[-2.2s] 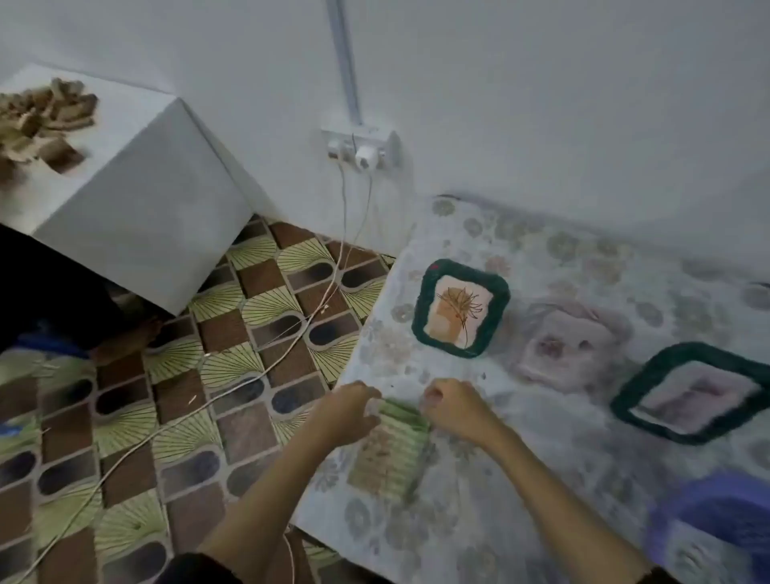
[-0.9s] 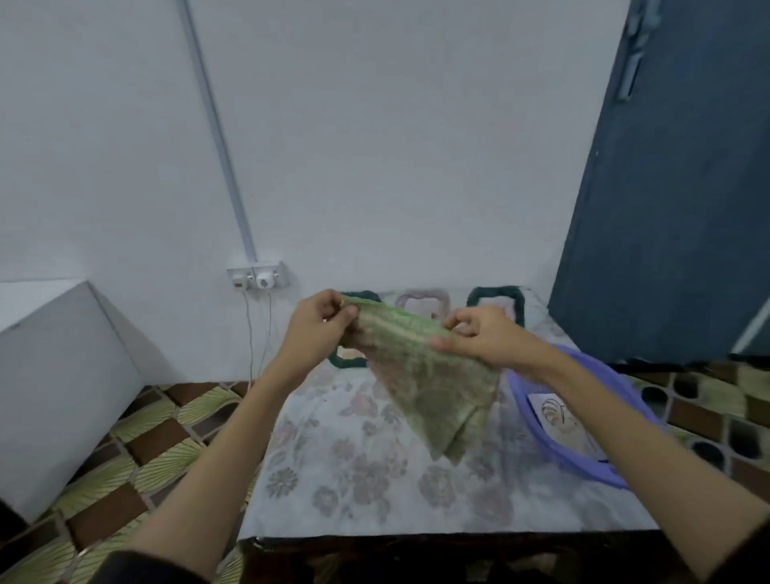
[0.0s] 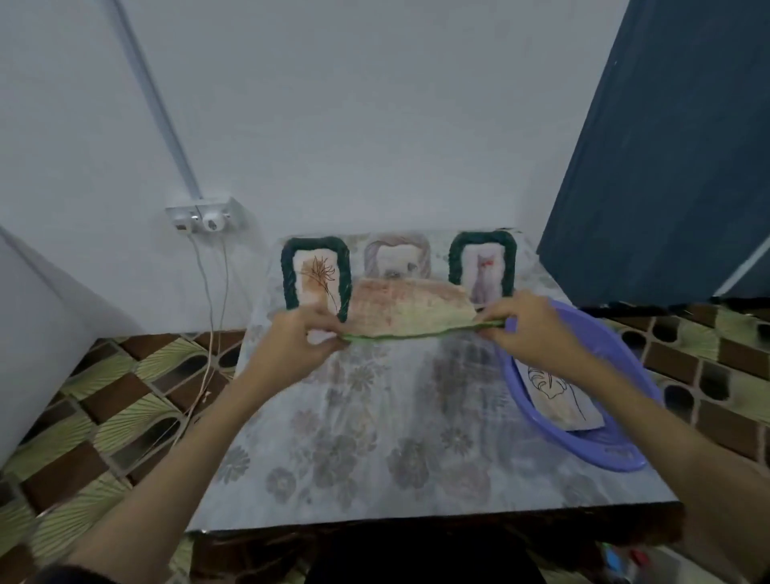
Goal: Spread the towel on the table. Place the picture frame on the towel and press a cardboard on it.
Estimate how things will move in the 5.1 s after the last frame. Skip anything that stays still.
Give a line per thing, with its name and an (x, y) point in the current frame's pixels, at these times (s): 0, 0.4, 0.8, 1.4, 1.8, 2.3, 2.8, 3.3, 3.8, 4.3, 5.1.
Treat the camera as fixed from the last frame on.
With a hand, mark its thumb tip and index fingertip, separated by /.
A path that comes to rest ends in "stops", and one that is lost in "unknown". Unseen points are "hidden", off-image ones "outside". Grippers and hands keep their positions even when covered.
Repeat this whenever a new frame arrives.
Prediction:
green checked towel: (411, 309) (412, 418) (415, 429) stops
pale pink picture frame: (397, 263) (397, 263) (397, 263) (397, 275) (396, 276) (352, 293) (417, 369) (434, 414) (417, 427) (415, 429) (417, 435)
brown cardboard backing: hidden hidden hidden hidden hidden (397, 322) (451, 410) (437, 417) (417, 426) (413, 429) (415, 434)
white printed paper insert: (398, 264) (398, 264) (398, 264) (398, 276) (396, 275) (338, 281) hidden hidden hidden hidden hidden
left hand: (346, 338)/(348, 331) (348, 521)/(356, 518) (348, 447)/(358, 437) (387, 305)/(365, 287) (375, 300)/(362, 286) (346, 351)/(349, 328) (361, 375)/(358, 343) (396, 459)/(407, 399) (381, 463)/(373, 444) (405, 463)/(379, 452) (410, 476)/(408, 429)
right hand: (478, 327)/(469, 323) (507, 530)/(482, 513) (481, 440)/(454, 423) (417, 307)/(432, 290) (424, 307)/(419, 292) (409, 270)/(391, 244) (439, 373)/(429, 393) (448, 414)/(475, 426) (402, 404)/(432, 408) (412, 440)/(429, 447) (439, 477)/(433, 457)

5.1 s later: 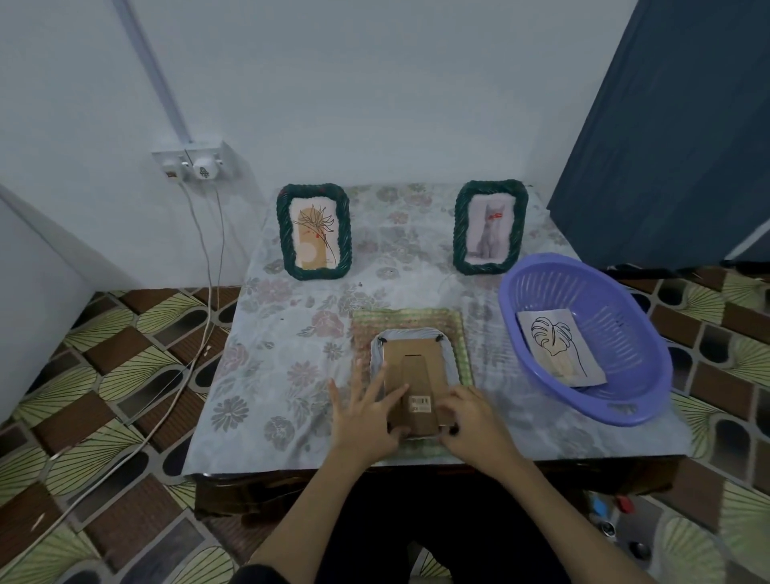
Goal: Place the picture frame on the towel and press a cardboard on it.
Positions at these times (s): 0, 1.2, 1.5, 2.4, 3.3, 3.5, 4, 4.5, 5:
brown cardboard backing: (414, 385) (414, 385) (414, 385) (414, 385) (420, 370) (432, 367) (440, 372) (413, 353) (398, 353)
white printed paper insert: hidden hidden hidden hidden hidden hidden (487, 336) (489, 357) (515, 388)
left hand: (409, 425)/(407, 380) (406, 400)/(405, 351) (413, 403)/(401, 352) (413, 399)/(380, 355) (385, 360)/(390, 358) (393, 354)/(393, 361) (401, 363)/(401, 364) (382, 342)/(381, 341) (372, 344)/(372, 343)
right hand: (437, 426)/(432, 407) (434, 375)/(432, 369) (435, 355)/(438, 340) (395, 346)/(385, 326) (449, 349)/(448, 355) (460, 345)/(462, 353) (479, 344)/(494, 362) (517, 333)/(518, 348) (533, 357)/(536, 363)

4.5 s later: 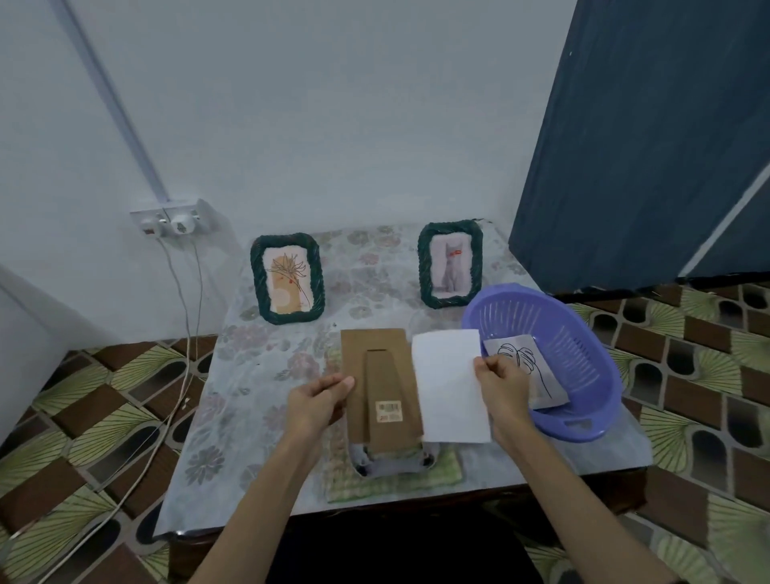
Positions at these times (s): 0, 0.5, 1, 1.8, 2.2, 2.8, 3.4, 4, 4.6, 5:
brown cardboard backing: (380, 388) (369, 389) (378, 383) (383, 383) (379, 387) (332, 393) (280, 370) (272, 421) stops
white printed paper insert: (451, 385) (481, 413) (452, 387) (476, 381) (464, 395) stops
clear plastic pane: hidden hidden hidden hidden hidden hidden (192, 412) (181, 425) (374, 406) (389, 413)
purple plastic basket: (544, 361) (544, 361) (544, 361) (544, 361) (570, 352) (539, 375) stops
left hand: (351, 379)/(351, 378) (344, 382)/(344, 381) (354, 376)/(351, 375) (358, 375)/(357, 373) (352, 379)/(349, 377) (299, 390)/(298, 387) (154, 438)/(153, 436) (144, 453)/(141, 450) (341, 408)/(337, 408) (357, 417)/(351, 411)
right hand: (476, 361)/(477, 374) (496, 382)/(499, 388) (475, 369)/(477, 364) (460, 381)/(468, 375) (530, 376)/(534, 375) (389, 384)/(399, 395) (309, 382)/(305, 389) (299, 422)/(305, 436) (399, 421)/(396, 429) (419, 422)/(418, 423)

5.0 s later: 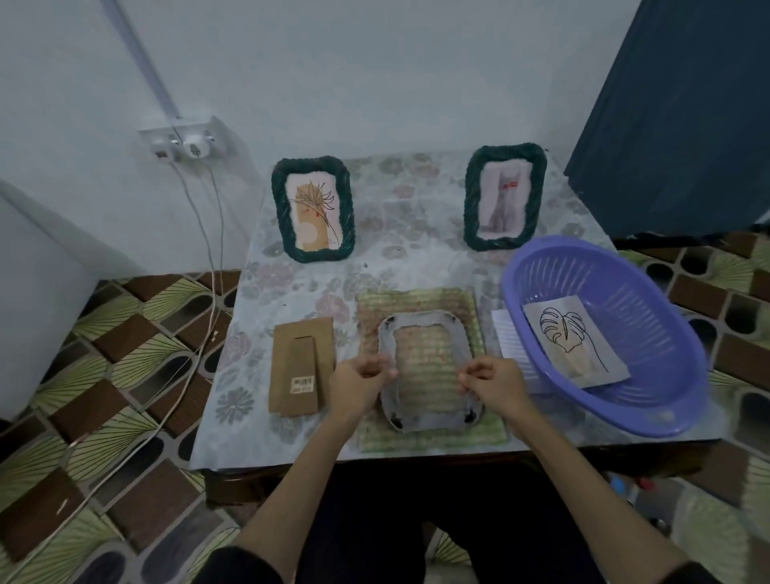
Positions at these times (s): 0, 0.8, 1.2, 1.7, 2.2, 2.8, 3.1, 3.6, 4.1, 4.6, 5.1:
leaf drawing print: (574, 342) (574, 342) (574, 342) (575, 342) (573, 341) (546, 362) (459, 349) (424, 354) (426, 367) stops
purple plastic basket: (605, 335) (605, 335) (605, 335) (605, 335) (582, 336) (598, 335) stops
left hand: (393, 367)/(386, 360) (401, 398)/(402, 394) (397, 393)/(400, 389) (527, 345)/(512, 342) (534, 351)/(518, 332) (520, 310)/(537, 333) (434, 357)/(446, 348) (397, 384)/(392, 369) (404, 400)/(396, 371) (400, 404)/(397, 377) (370, 384)/(375, 372)
right hand: (460, 376)/(461, 378) (459, 381)/(460, 382) (462, 371)/(463, 363) (606, 340)/(623, 348) (612, 350)/(626, 345) (549, 332)/(551, 354) (493, 363)/(498, 346) (452, 374)/(462, 384) (454, 383)/(458, 372) (461, 397)/(459, 378) (443, 375)/(438, 363)

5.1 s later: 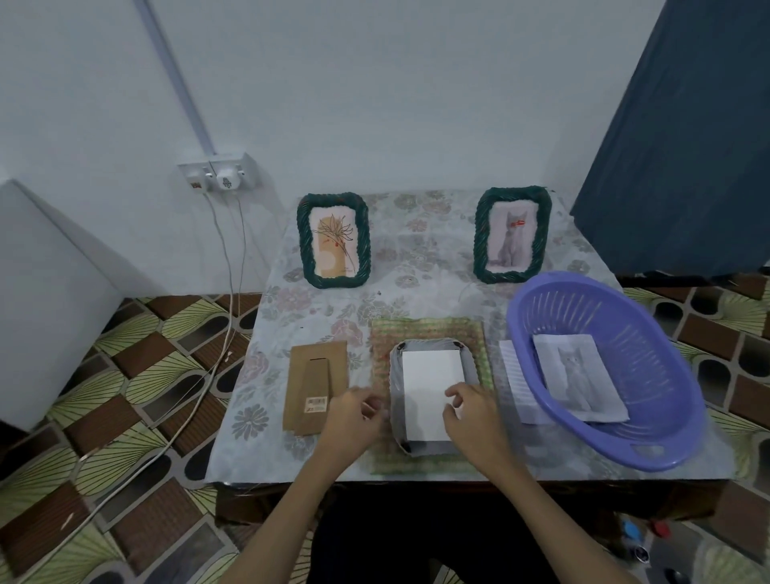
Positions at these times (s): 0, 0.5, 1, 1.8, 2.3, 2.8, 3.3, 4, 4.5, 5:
brown cardboard backing: (316, 387) (317, 385) (345, 366) (435, 393) stops
left hand: (379, 406)/(384, 395) (290, 399)/(294, 396) (312, 397)/(314, 379) (401, 409)/(406, 404) (404, 411)/(398, 390) (401, 413)/(401, 395) (405, 412)/(410, 386) (419, 421)/(424, 385) stops
right hand: (450, 400)/(445, 389) (342, 405)/(346, 404) (372, 391)/(375, 383) (468, 418)/(468, 414) (466, 418)/(464, 415) (466, 417)/(465, 416) (464, 416)/(464, 393) (476, 435)/(465, 423) (466, 440)/(465, 421) (471, 425)/(471, 436)

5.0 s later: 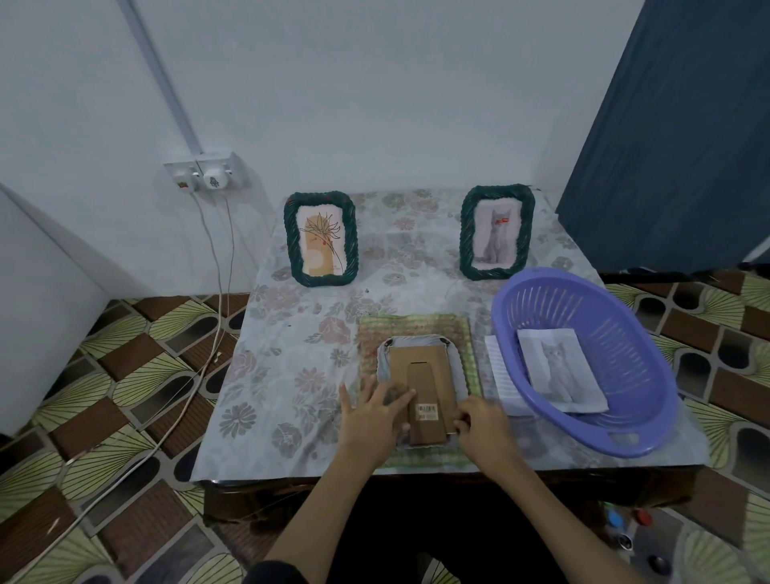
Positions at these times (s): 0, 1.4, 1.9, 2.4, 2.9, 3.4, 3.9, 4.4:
pale pink picture frame: (422, 391) (422, 391) (422, 391) (422, 391) (422, 391) (422, 391) (422, 390) (348, 375)
brown cardboard backing: (422, 394) (422, 394) (422, 394) (422, 394) (422, 394) (422, 394) (422, 393) (335, 384)
left hand: (407, 418)/(413, 385) (413, 414)/(413, 364) (419, 416)/(415, 360) (419, 414)/(394, 354) (419, 415)/(393, 355) (418, 412)/(391, 356) (416, 410)/(398, 358) (329, 339)/(362, 350)
right hand: (458, 419)/(458, 430) (448, 358)/(446, 340) (446, 354)/(440, 336) (441, 350)/(434, 331) (404, 353)/(386, 338) (415, 356)/(392, 345) (471, 385)/(468, 395) (352, 346)/(350, 346)

